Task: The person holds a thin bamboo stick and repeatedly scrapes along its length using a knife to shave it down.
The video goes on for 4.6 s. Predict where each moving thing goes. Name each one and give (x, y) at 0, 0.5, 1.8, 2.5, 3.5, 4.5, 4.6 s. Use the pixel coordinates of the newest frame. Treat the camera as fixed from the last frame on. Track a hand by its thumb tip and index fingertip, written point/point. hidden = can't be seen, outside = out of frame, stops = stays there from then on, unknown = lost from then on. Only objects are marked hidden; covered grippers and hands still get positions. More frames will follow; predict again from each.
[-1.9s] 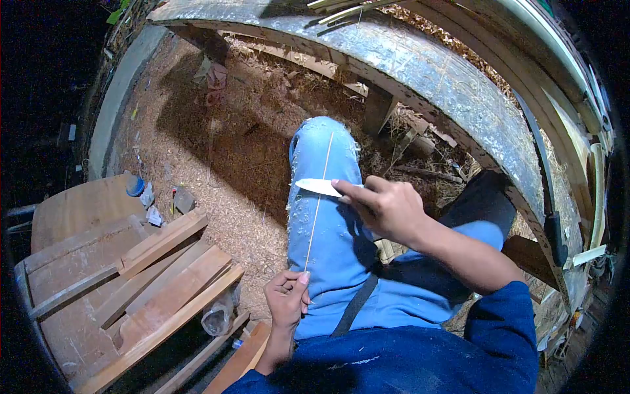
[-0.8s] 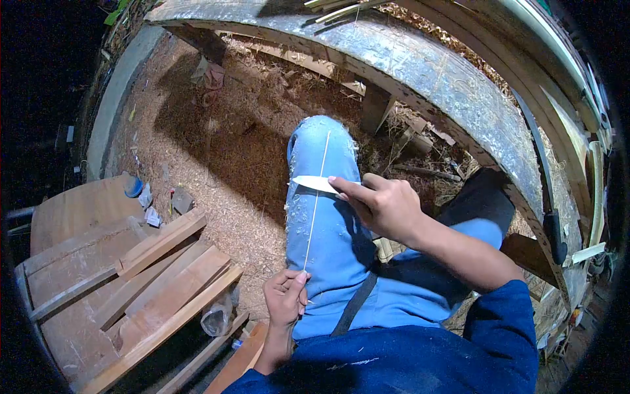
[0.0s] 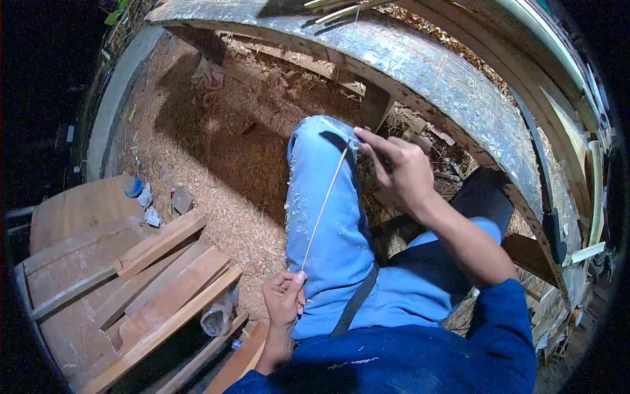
thin bamboo stick: (321, 214) (307, 192) (316, 204) (315, 204) (311, 217) stops
knife with blue handle: (357, 144) (312, 217) (332, 154) (326, 195) (332, 167) (330, 175) (340, 157)
left hand: (302, 275)/(305, 279) (301, 234)/(310, 239) (305, 259)/(315, 266) (317, 214)/(315, 211) (308, 228)/(312, 224) stops
right hand: (368, 150)/(361, 134) (347, 234)/(319, 214) (370, 174)/(341, 153) (349, 217)/(332, 198) (353, 189)/(338, 163) (349, 188)/(336, 171) (357, 173)/(346, 152)

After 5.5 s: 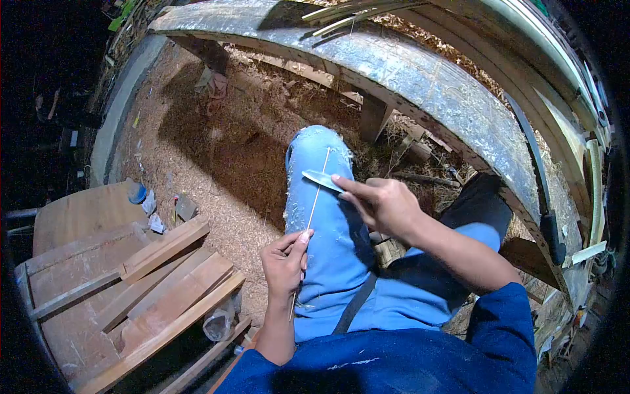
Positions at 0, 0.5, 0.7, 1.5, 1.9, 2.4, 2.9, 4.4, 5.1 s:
knife with blue handle: (330, 182) (351, 157) (338, 174) (322, 205) (322, 182) (333, 161) (332, 156) (325, 172) (317, 204)
right hand: (351, 199)/(340, 183) (361, 168)/(352, 151) (353, 189)/(341, 173) (339, 218)/(323, 198) (346, 205)/(327, 184) (352, 184)/(337, 160) (354, 179)/(338, 156) (360, 202)/(328, 168) (349, 223)/(323, 201)

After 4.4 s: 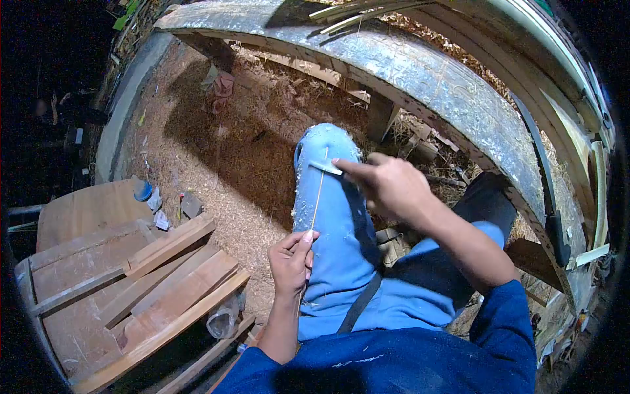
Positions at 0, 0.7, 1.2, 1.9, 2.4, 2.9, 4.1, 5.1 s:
knife with blue handle: (333, 169) (324, 202) (334, 178) (336, 173) (332, 182) (340, 155) (333, 179) (339, 159)
right hand: (367, 200)/(336, 166) (356, 221)/(330, 199) (367, 208)/(339, 172) (366, 196)/(343, 171) (365, 204)/(340, 181) (362, 175)/(345, 153) (367, 209)/(340, 172) (363, 179)/(344, 157)

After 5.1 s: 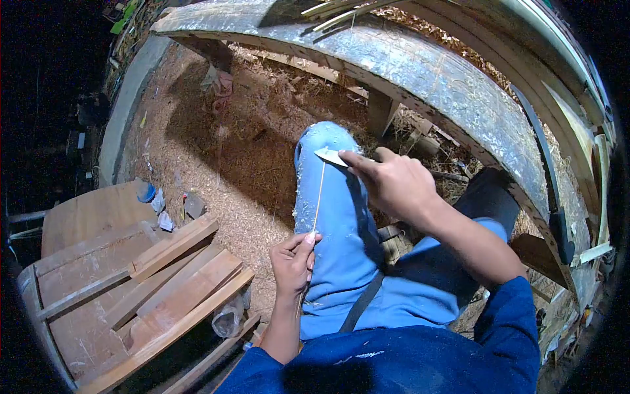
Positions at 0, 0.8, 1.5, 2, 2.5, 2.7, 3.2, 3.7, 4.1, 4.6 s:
knife with blue handle: (337, 158) (330, 193) (337, 193) (337, 202) (339, 186) (369, 131) (344, 173) (338, 183) (342, 169) (350, 156)
right hand: (361, 177)/(341, 155) (354, 209)/(339, 196) (357, 210)/(351, 200) (362, 222)/(342, 206) (363, 203)/(347, 192) (393, 159)/(378, 134) (368, 198)/(353, 176) (365, 208)/(344, 190) (368, 196)/(349, 176) (373, 183)/(357, 161)

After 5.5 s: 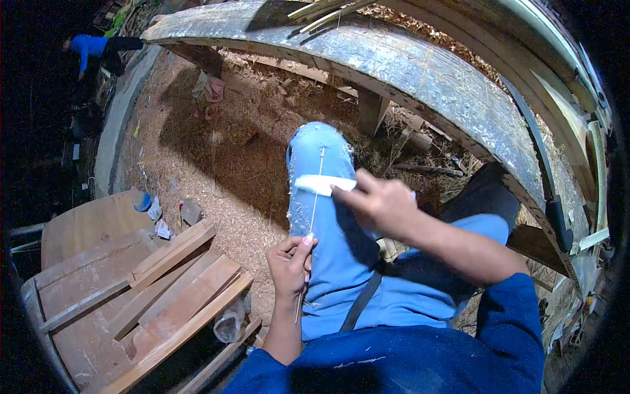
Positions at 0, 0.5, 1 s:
knife with blue handle: (329, 185) (348, 132) (357, 138)
right hand: (356, 205)/(333, 189) (370, 148)/(361, 137) (345, 145)/(343, 157)

